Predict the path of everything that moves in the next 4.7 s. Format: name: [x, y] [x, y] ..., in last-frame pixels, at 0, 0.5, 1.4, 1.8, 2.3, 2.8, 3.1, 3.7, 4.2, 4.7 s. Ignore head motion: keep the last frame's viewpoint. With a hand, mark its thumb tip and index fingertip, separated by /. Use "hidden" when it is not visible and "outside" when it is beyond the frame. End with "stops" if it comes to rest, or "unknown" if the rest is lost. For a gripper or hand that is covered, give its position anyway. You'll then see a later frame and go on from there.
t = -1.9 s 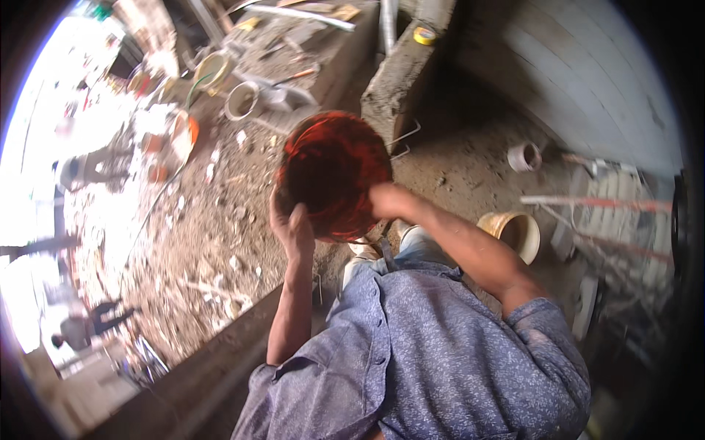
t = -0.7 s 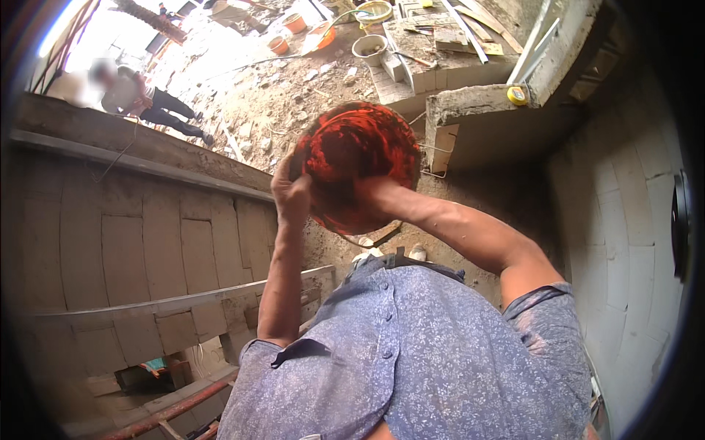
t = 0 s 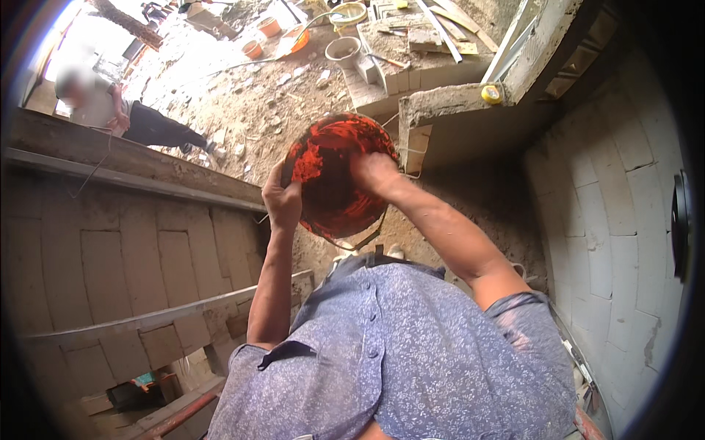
orange mortar-stained bucket: [340, 176] [332, 175] [325, 168] [324, 167] [280, 155] [241, 140] [225, 154] [215, 171] [210, 166] [200, 162]
trowel with wooden handle: hidden hidden hidden [339, 160] [310, 160] [260, 141] [247, 151] [238, 162] [231, 154] [234, 157]
left hand: [293, 179]/[292, 157] [290, 179]/[286, 158] [278, 180]/[273, 157] [286, 186]/[278, 165] [257, 174]/[249, 157] [226, 163]/[216, 150] [211, 179]/[203, 167] [207, 200]/[197, 195] [204, 192]/[191, 186] [205, 197]/[192, 201]
right hand: [358, 185]/[360, 178] [347, 188]/[351, 187] [322, 195]/[328, 189] [335, 176]/[342, 166] [327, 171]/[331, 158] [257, 127]/[256, 120] outside outside outside outside

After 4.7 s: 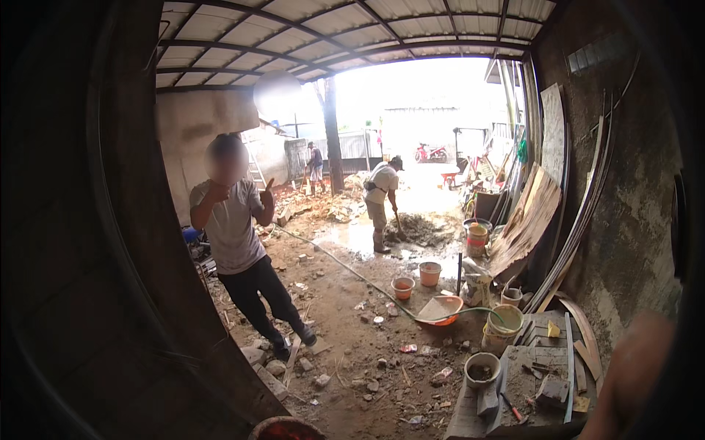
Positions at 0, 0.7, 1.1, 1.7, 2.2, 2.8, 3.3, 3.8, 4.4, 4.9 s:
orange mortar-stained bucket: [286, 431] outside outside [339, 423] [370, 407] [344, 410] hidden hidden [345, 431] outside
left hand: outside outside outside outside/[302, 421] [343, 423]/[342, 402] [306, 436]/[297, 415] [344, 421]/[340, 405] [332, 422]/[322, 404] outside/[301, 431] outside
right hand: [549, 290]/[545, 272] [553, 288]/[549, 271] [544, 296]/[539, 281] [361, 439]/[362, 433] [385, 415]/[387, 410] [365, 430]/[359, 415] [370, 412]/[371, 404] [372, 425]/[373, 416] outside outside

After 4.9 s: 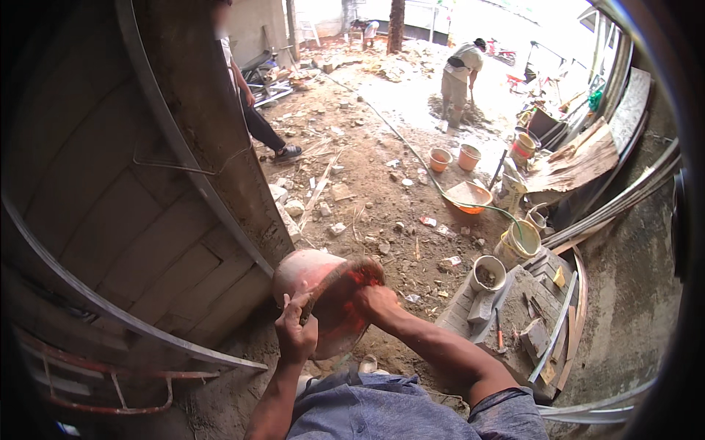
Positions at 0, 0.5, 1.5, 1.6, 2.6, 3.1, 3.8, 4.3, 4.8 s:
orange mortar-stained bucket: [327, 301] [277, 328] [297, 311] [303, 310] [342, 288] [371, 288] [355, 280] [344, 274] [349, 275]
trowel with wooden handle: hidden hidden hidden [348, 303] [356, 289] hidden hidden hidden hidden
left hand: [306, 316]/[307, 295] [236, 332]/[235, 310] [259, 316]/[260, 296] [271, 316]/[275, 298] [300, 295]/[297, 274] [355, 309]/[366, 293] [337, 289]/[337, 269] [304, 289]/[302, 268] [321, 285]/[319, 262]
right hand: [357, 308]/[357, 300] [302, 339]/[300, 322] [333, 319]/[332, 306] [347, 313]/[350, 304] [350, 296]/[341, 287] [370, 315]/[363, 308] [379, 297]/[381, 288] [367, 297]/[364, 285] [378, 296]/[377, 296]

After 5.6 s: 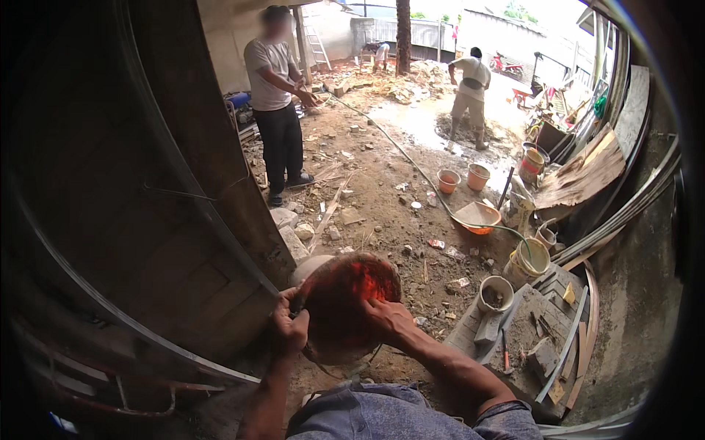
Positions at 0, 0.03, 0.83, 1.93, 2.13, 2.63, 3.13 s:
orange mortar-stained bucket: [346, 307] [344, 309] [337, 303] [329, 309] [318, 298] [322, 310] [319, 320]
left hand: [303, 313]/[300, 292] [305, 314]/[302, 293] [303, 314]/[301, 294] [300, 317]/[297, 300] [291, 318]/[287, 299] [294, 326]/[289, 307] [289, 335]/[286, 316]
right hand: [365, 320]/[366, 305] [366, 318]/[368, 306] [363, 332]/[369, 332] [359, 333]/[366, 336] [356, 330]/[361, 326] [341, 342]/[334, 329] [324, 348]/[321, 346]

